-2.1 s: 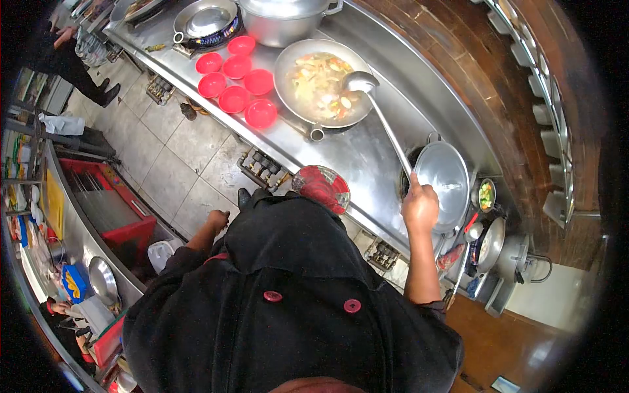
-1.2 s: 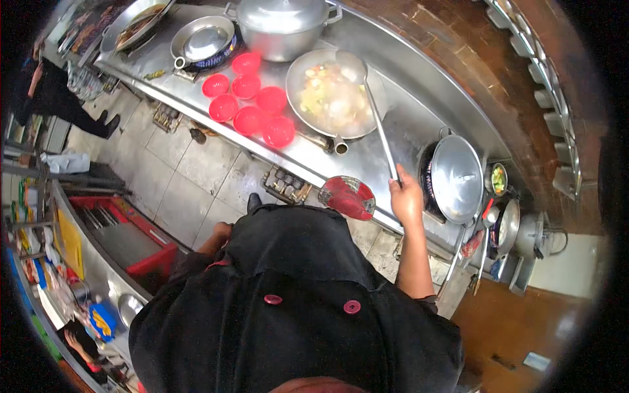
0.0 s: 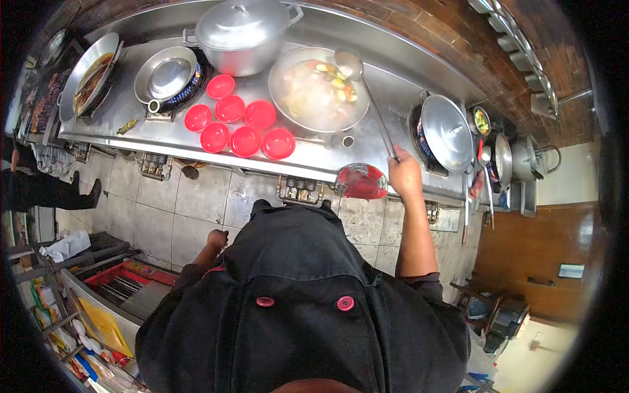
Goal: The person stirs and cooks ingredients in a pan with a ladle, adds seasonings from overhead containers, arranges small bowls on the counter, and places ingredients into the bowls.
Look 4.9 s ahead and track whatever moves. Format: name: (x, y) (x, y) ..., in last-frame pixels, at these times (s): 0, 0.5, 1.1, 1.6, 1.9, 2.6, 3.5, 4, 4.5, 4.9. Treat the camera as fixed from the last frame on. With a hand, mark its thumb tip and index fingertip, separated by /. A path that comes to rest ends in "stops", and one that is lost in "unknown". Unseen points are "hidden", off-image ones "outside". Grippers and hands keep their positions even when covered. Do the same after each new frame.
long steel ladle: (374, 105) (350, 93) (363, 117) (367, 108) (363, 107) (384, 86) (383, 200) (283, 194) (260, 203) (398, 96)
right hand: (392, 157)/(397, 146) (374, 135)/(376, 123) (389, 162)/(394, 149) (398, 159)/(401, 144) (392, 153)/(394, 138) (488, 172)/(480, 148) (577, 267)/(583, 268) (579, 285)/(594, 251) (581, 287)/(594, 255) (541, 220)/(545, 204)

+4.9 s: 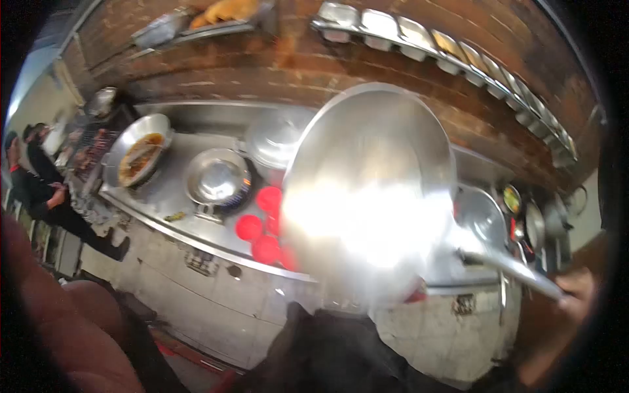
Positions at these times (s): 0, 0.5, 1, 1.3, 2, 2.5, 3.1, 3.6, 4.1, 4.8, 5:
red and grey pot holder: (417, 293) (417, 293) (410, 288) (468, 265) (499, 213) (507, 168) (464, 131) (432, 231) (404, 262) stops
round steel wok lid: (482, 219) (482, 219) (482, 219) (482, 219) (485, 221) (505, 152) (459, 118) stops
right hand: (555, 302)/(559, 289) (435, 271)/(439, 264) (394, 292)/(401, 277) (471, 255)/(467, 254) (494, 210)/(496, 216) (501, 162)/(500, 155) (462, 127)/(458, 126) (434, 230)/(434, 230) (455, 78)/(464, 67) (491, 59)/(491, 61) (489, 57)/(490, 59)

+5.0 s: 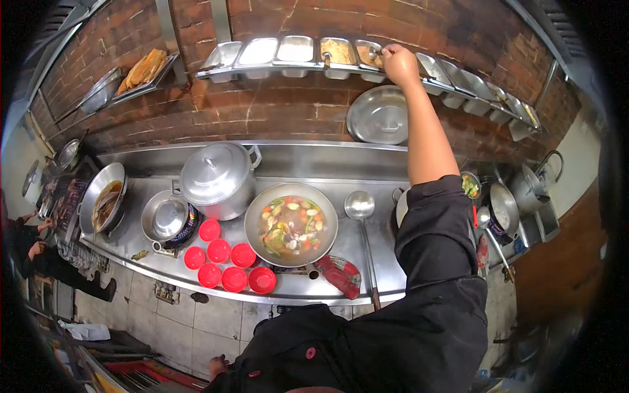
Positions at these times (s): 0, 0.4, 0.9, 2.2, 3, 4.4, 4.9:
long steel ladle: (368, 248) (368, 248) (368, 248) (368, 248) (368, 248) (375, 247) (350, 249)
small seasoning spoon: (378, 54) (380, 57) (415, 71) (216, 61) (231, 41) (234, 155) hidden
left hand: (229, 356)/(225, 356) (233, 358)/(232, 360) (221, 353)/(220, 355) (209, 59)/(200, 59) (221, 37)/(219, 34) (210, 175)/(210, 168) unknown
right hand: (384, 47)/(389, 49) (398, 52)/(394, 53) (427, 63)/(422, 60) (416, 160)/(419, 151) (385, 289)/(389, 286) (382, 301)/(386, 300) unknown

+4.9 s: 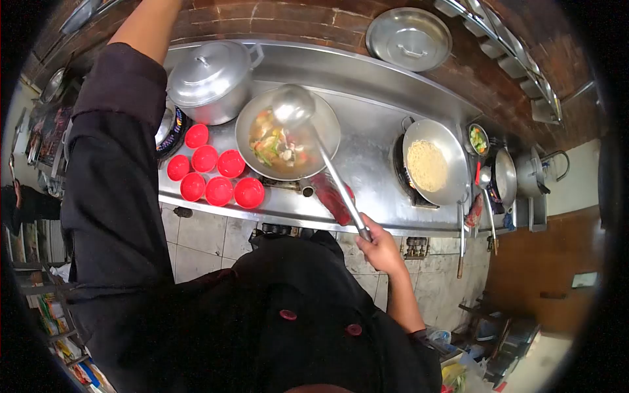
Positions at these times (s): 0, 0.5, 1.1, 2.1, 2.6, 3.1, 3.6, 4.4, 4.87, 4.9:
long steel ladle: (348, 170) (312, 167) (303, 166) (316, 178) (320, 175) (325, 183) (326, 188) (319, 185) (277, 207) (275, 208)

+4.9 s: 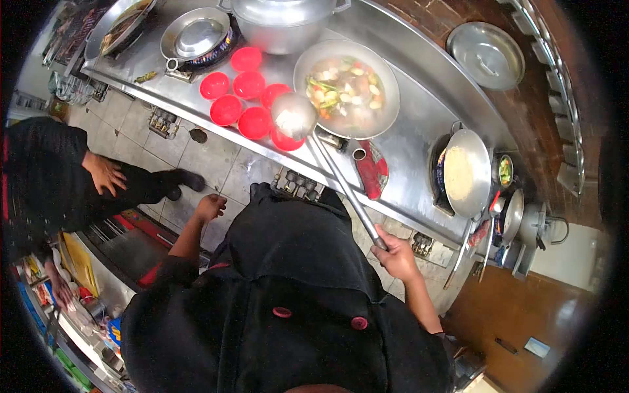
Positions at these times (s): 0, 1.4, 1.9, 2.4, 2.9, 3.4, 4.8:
long steel ladle: (328, 160) (367, 113) (356, 127) (353, 142) (339, 140) (346, 136) (300, 153)
left hand: (224, 197)/(224, 201) (241, 185)/(237, 186) (242, 184)/(237, 186) (238, 184)/(234, 186) (242, 182)/(238, 184) (241, 177)/(237, 179) (252, 109)/(252, 102)
right hand: (374, 248)/(376, 225) (379, 179)/(389, 158) (369, 191)/(375, 171) (375, 206)/(377, 185) (360, 229)/(367, 206) (358, 224)/(364, 201) (348, 235)/(348, 211)

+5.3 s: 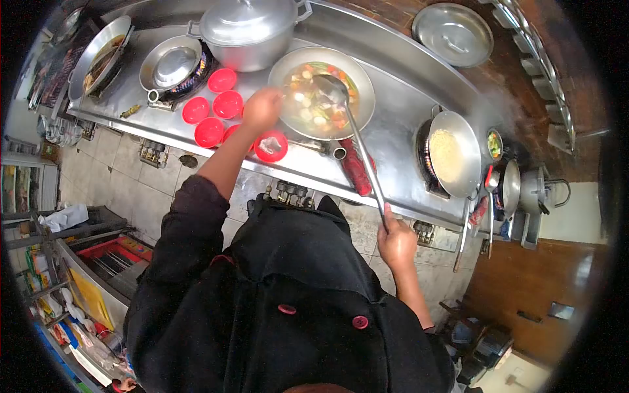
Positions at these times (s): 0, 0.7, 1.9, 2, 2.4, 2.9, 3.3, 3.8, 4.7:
long steel ladle: (358, 138) (342, 123) (326, 142) (325, 145) (327, 151) (331, 154) (325, 149) (285, 143) (288, 139)
left hand: (280, 98)/(279, 94) (213, 158)/(208, 153) (215, 175)/(211, 170) (216, 174)/(212, 170) (218, 175)/(214, 170) (218, 176)/(214, 171) (217, 175)/(214, 171) (205, 148)/(201, 140) (193, 136)/(194, 127)
right hand: (383, 223)/(386, 204) (378, 183)/(379, 161) (359, 220)/(364, 197) (358, 225)/(362, 202) (352, 232)/(357, 209) (357, 233)/(362, 211) (352, 228)/(355, 206) (339, 218)/(338, 193) (330, 219)/(330, 193)

